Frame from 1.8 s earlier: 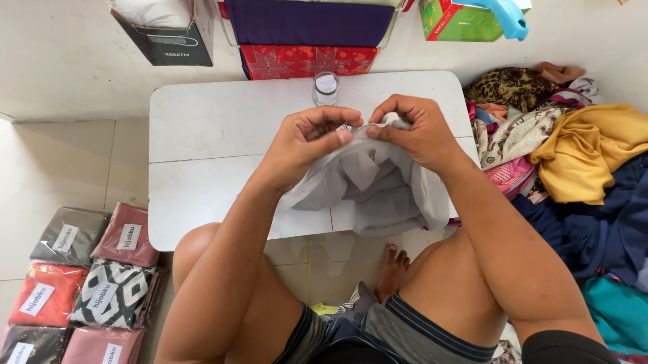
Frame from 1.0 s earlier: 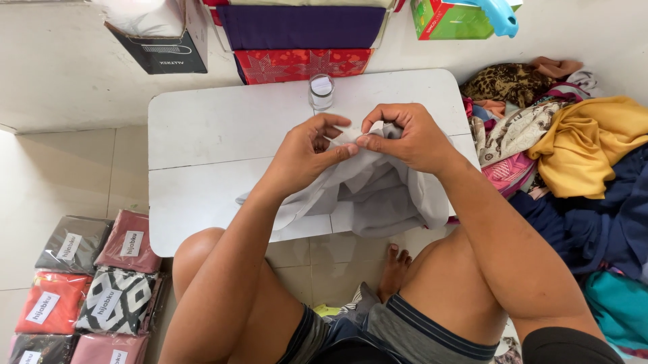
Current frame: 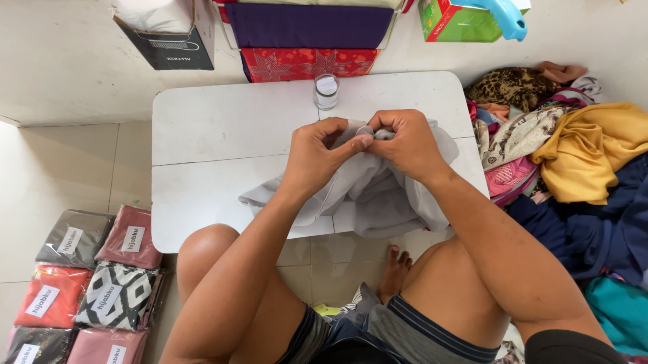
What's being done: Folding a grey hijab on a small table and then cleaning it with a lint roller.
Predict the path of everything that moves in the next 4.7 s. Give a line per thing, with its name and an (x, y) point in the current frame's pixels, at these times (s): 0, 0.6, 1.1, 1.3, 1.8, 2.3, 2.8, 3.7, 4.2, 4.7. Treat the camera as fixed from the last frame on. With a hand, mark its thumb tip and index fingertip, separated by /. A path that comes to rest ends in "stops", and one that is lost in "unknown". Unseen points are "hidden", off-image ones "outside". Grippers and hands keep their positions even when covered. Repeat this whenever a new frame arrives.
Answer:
grey hijab: (367, 184) (366, 182) (368, 182) (369, 183) (370, 186) (377, 192) (384, 195) (338, 199) (351, 213) (348, 216)
left hand: (368, 143)/(359, 136) (362, 131)/(364, 131) (360, 132)/(358, 133) (355, 131)/(356, 127) (356, 134)/(354, 129) (380, 161)/(382, 158) (378, 162)/(375, 161) (220, 68)/(225, 65) (360, 165)/(364, 157) (368, 174)/(370, 138)
right hand: (352, 142)/(366, 144) (359, 144)/(360, 123) (361, 149)/(369, 138) (362, 150)/(368, 142) (363, 153)/(365, 139) (392, 137)/(399, 75) (391, 145)/(388, 143) (452, 127)/(444, 119) (372, 179)/(374, 170) (372, 177)/(375, 168)

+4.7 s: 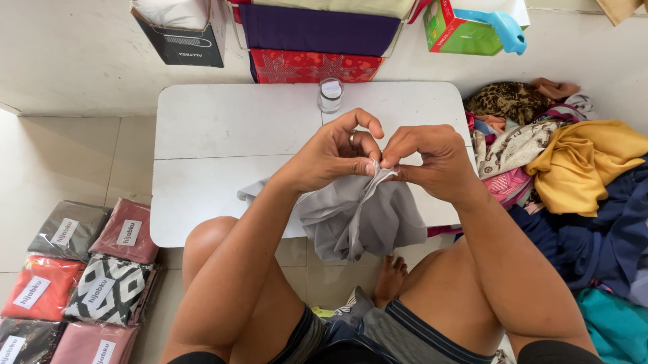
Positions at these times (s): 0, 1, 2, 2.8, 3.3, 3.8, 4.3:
grey hijab: (356, 212) (369, 167) (437, 160) (419, 168) (426, 156) (409, 154) (412, 160)
left hand: (378, 172)/(382, 137) (385, 192)/(383, 186) (346, 239)/(340, 205) (324, 187)/(327, 183) (299, 149)/(288, 168) (260, 138)/(276, 136) (288, 170)/(287, 154)
right hand: (382, 175)/(386, 166) (428, 114)/(435, 108) (604, 71)/(599, 75) (612, 68)/(606, 71) (645, 71)/(632, 64) (629, 64)/(618, 62) (605, 65)/(592, 58)

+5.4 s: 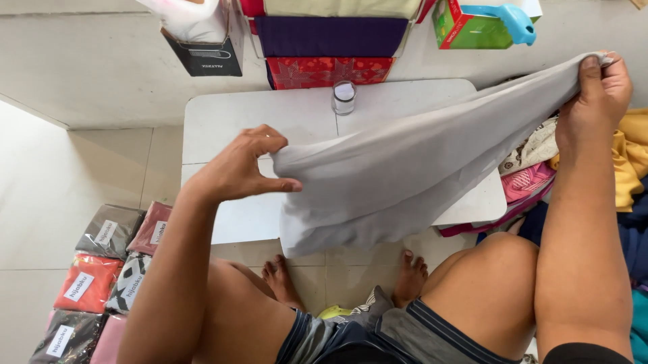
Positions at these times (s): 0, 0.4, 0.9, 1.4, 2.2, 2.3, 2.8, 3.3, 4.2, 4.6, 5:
grey hijab: (405, 172) (401, 174) (408, 170) (398, 165) (358, 159) (356, 159) (362, 160) (370, 171) (369, 185) stops
left hand: (292, 188)/(284, 166) (304, 190)/(292, 182) (297, 177)/(283, 167) (280, 153)/(269, 146) (225, 122)/(219, 119) (219, 125)/(215, 117) (237, 120)/(231, 116) (268, 142)/(259, 141) (260, 169)/(268, 175) (255, 180)/(285, 162) (270, 172)/(278, 172)
right hand: (589, 60)/(589, 62) (570, 68)/(567, 71) (610, 60)/(604, 65) (600, 62)/(600, 62) (536, 77)/(545, 71) (526, 76)/(537, 70) (546, 77)/(553, 72) (534, 88)/(539, 83) (495, 132)/(491, 127) stops

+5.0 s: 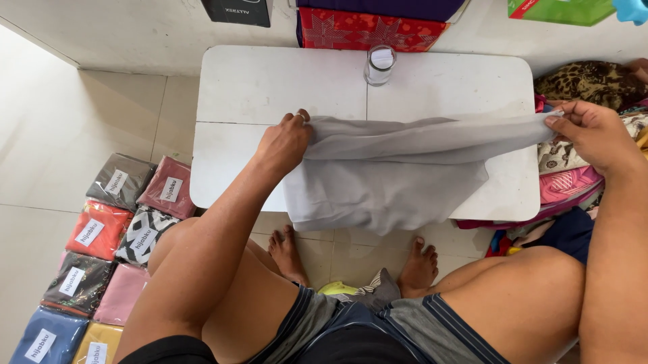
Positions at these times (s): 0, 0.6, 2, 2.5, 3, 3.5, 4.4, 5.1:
grey hijab: (395, 166) (395, 166) (395, 169) (398, 168) (396, 160) (394, 148) (407, 153) (405, 158)
left hand: (292, 139)/(301, 139) (290, 158)/(310, 130) (308, 150)/(300, 152) (309, 171)/(320, 151) (307, 113)/(313, 110) (275, 87)/(279, 87) (321, 125)/(310, 121) (324, 136)/(302, 137)
right hand: (552, 122)/(549, 116) (547, 125)/(548, 126) (557, 116)/(560, 111) (560, 113)/(563, 110) (562, 113)/(565, 110) (582, 105)/(584, 103) (632, 93)/(639, 84) (630, 95)/(636, 85)

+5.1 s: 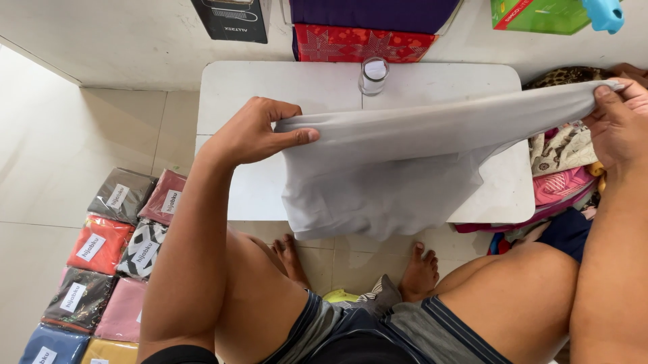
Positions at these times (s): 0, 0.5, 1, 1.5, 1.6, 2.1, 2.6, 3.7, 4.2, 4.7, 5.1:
grey hijab: (395, 157) (396, 145) (389, 142) (395, 147) (396, 151) (401, 164) (407, 169) (408, 175) (409, 175) (416, 178) (424, 176)
left hand: (316, 137)/(295, 139) (274, 93)/(266, 95) (240, 73)/(235, 80) (245, 104)/(255, 103) (259, 125)/(259, 125) (317, 156)/(314, 145) (315, 174)/(302, 160) (333, 184)/(316, 170) (340, 179)/(308, 174) (352, 207)/(330, 195) (337, 200)/(328, 193)
right hand: (602, 89)/(607, 80) (642, 78)/(635, 66) (623, 81)/(641, 66) (629, 77)/(642, 62) (632, 77)/(645, 64) (603, 86)/(598, 82) (598, 87)/(601, 80) (612, 86)/(617, 76) (611, 86)/(615, 76) (606, 83)/(608, 78) (621, 71)/(615, 66)

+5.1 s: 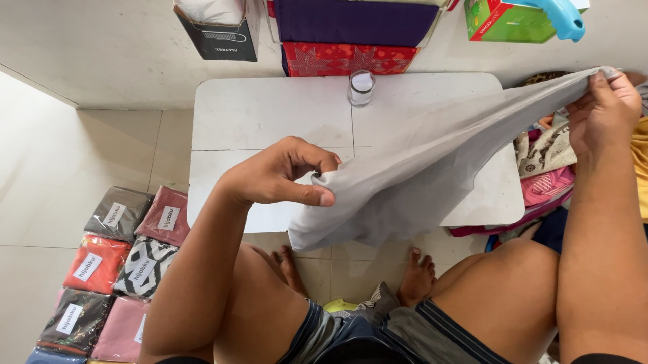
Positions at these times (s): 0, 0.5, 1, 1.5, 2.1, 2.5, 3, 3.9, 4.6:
grey hijab: (415, 180) (434, 175) (431, 179) (419, 175) (410, 161) (405, 165) (419, 172) (405, 167) (389, 147)
left hand: (329, 205)/(320, 198) (338, 216)/(336, 198) (335, 230)/(307, 213) (336, 197)/(313, 177) (305, 148)/(297, 145) (288, 160)/(282, 154) (313, 187)/(298, 187) (299, 156)/(275, 146) (243, 81)/(228, 82)
right hand: (601, 74)/(595, 69) (632, 78)/(614, 68) (599, 76)/(605, 71) (590, 81)/(596, 75) (602, 78)/(608, 73) (600, 80)/(610, 72) (603, 81)/(611, 73) (597, 85)/(604, 79) (597, 78)/(605, 70)

